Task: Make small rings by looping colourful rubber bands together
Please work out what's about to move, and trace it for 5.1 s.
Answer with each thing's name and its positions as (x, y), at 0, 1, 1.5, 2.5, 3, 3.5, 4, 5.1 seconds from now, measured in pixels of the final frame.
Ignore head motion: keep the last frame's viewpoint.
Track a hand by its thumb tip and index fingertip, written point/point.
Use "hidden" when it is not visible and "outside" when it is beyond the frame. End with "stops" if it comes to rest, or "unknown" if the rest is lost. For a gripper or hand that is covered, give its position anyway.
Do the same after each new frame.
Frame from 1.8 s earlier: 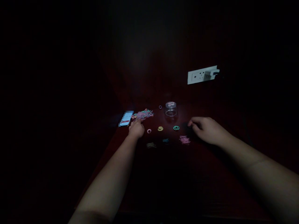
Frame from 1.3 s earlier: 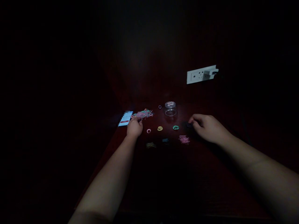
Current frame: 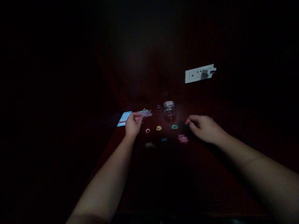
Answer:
blue rubber band: (141, 118) (177, 134) (178, 135) (177, 133) (177, 132) (177, 134) stops
left hand: (141, 119)/(140, 116) (175, 135)/(173, 133) (176, 137)/(173, 135) (174, 135)/(173, 135) stops
right hand: (190, 124)/(186, 126) (179, 135)/(180, 137) (179, 134)/(179, 136) (179, 133)/(181, 135) (180, 134)/(181, 135) (179, 134)/(177, 133) (179, 134)/(180, 136) (181, 135)/(183, 137)

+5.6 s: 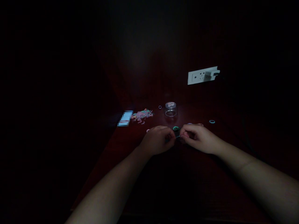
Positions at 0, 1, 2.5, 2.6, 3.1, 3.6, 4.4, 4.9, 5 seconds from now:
blue rubber band: (178, 137) (178, 138) (165, 140) (165, 140) (166, 141) hidden hidden hidden hidden
left hand: (173, 140)/(173, 139) (173, 141)/(174, 140) (162, 141)/(163, 142) (161, 141)/(163, 142) (166, 147)/(167, 139) (166, 142)/(167, 141) (145, 124)/(146, 123) stops

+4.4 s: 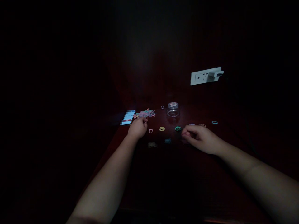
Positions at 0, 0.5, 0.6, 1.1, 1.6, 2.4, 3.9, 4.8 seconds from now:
left hand: (147, 123)/(148, 122) (145, 124)/(147, 123) (145, 124)/(147, 123) (146, 125)/(148, 123) (145, 124)/(147, 119) (175, 134)/(173, 133) (178, 137)/(179, 135) (177, 137)/(178, 135)
right hand: (183, 136)/(184, 140) (183, 136)/(184, 140) (183, 136)/(184, 140) (183, 137)/(185, 140) (182, 137)/(185, 141) (180, 136)/(180, 135) (181, 138)/(185, 141) (181, 137)/(181, 138)

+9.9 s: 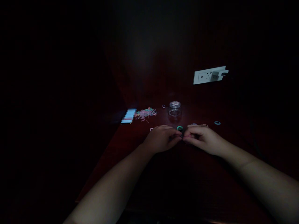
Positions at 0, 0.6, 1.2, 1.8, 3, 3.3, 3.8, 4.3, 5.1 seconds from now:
purple rubber band: (183, 138) (182, 137) (182, 136) (182, 136) (209, 135) (209, 135) hidden hidden hidden
left hand: (180, 138)/(182, 135) (179, 136)/(179, 136) (179, 138)/(178, 138) (178, 138)/(178, 138) (170, 132)/(169, 134) (169, 132)/(169, 134) (170, 132)/(169, 134) (146, 119)/(147, 120) (149, 125)/(150, 123)
right hand: (183, 139)/(187, 142) (183, 138)/(183, 139) (185, 138)/(187, 140) (186, 138)/(188, 140) (213, 136)/(214, 138) (211, 136)/(214, 138) (210, 136)/(214, 139) (208, 124)/(212, 127) (202, 124)/(207, 127)

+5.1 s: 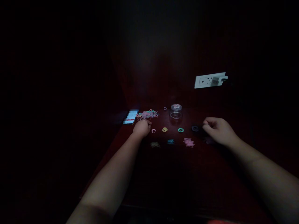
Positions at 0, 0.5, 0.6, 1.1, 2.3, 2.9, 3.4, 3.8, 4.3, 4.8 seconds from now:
pink rubber band: hidden (176, 133) (180, 135) (184, 137) stops
left hand: (150, 126)/(152, 124) (173, 134)/(175, 134) (178, 136)/(178, 135) (181, 137)/(179, 136) (181, 138)/(180, 136) (182, 138)/(181, 137) (184, 141)/(184, 137) (185, 140)/(184, 138) (181, 138)/(182, 138) (182, 136)/(183, 137)
right hand: (203, 126)/(209, 130) (191, 135)/(194, 137) (188, 138)/(188, 138) (186, 138)/(187, 141) stops

